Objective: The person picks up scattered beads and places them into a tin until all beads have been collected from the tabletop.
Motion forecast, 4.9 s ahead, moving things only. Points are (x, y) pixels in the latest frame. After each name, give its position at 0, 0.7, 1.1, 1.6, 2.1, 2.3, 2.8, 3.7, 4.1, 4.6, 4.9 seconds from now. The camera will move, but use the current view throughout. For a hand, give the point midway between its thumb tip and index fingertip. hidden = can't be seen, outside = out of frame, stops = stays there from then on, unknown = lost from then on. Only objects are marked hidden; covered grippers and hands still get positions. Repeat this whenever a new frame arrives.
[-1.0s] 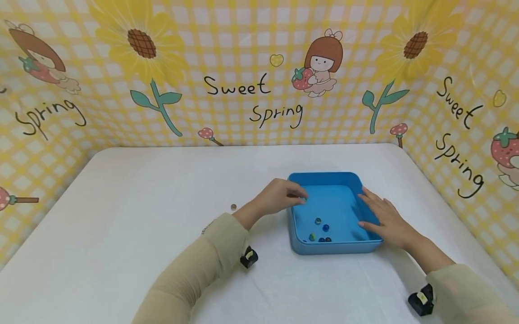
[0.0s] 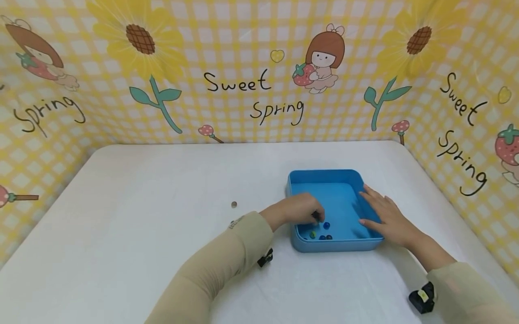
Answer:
green glass bead: (318, 221) (317, 222) (313, 225) (308, 228) stops
brown glass bead: (234, 204) (234, 204) (234, 204) (234, 204) hidden hidden hidden (235, 204) (244, 196) (268, 195) (283, 197)
left hand: (311, 222) (310, 223) (313, 216) (291, 202) (258, 198) (248, 195) (231, 198) (229, 202) (237, 195) (260, 194) (275, 195)

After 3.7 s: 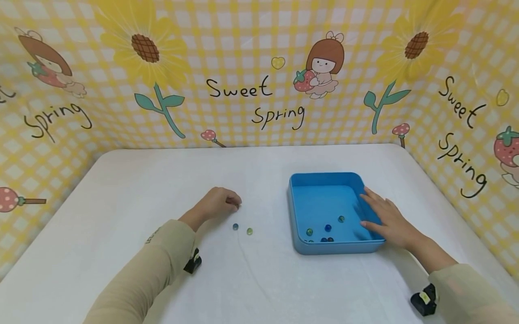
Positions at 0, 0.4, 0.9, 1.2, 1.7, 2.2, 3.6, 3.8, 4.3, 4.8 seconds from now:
brown glass bead: (238, 207) (247, 199) (270, 198) (286, 200) (313, 204) (328, 207) (325, 215) (325, 216) (318, 224) (318, 224)
left hand: (232, 205) (240, 198) (262, 198) (277, 198) (303, 203) (319, 208) (319, 216) (321, 212) (287, 201) (256, 208)

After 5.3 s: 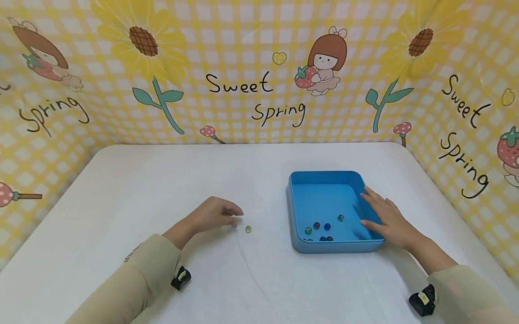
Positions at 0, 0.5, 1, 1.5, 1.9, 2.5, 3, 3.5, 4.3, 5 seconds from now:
light blue glass bead: (234, 225) (236, 224) (235, 224) (245, 216) (268, 212) (295, 210) (313, 207) (325, 207) (323, 217) (322, 217)
left hand: (233, 217) (229, 224) (229, 222) (237, 216) (260, 212) (286, 208) (305, 206) (318, 206) (315, 217) (313, 216)

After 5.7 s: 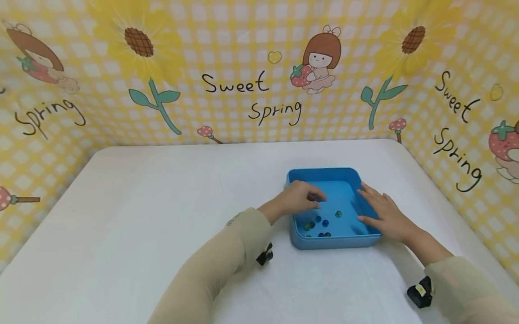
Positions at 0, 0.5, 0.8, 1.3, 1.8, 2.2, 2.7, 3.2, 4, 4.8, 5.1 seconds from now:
yellow glass bead: (247, 228) (247, 228) (247, 228) (247, 228) (249, 226) (253, 222) (272, 206) (293, 204) (319, 204) (331, 208) (330, 209)
left hand: (312, 204) (282, 207) (263, 216) (243, 226) (241, 226) (244, 222) (265, 206) (285, 202) (311, 203) (323, 208) (321, 209)

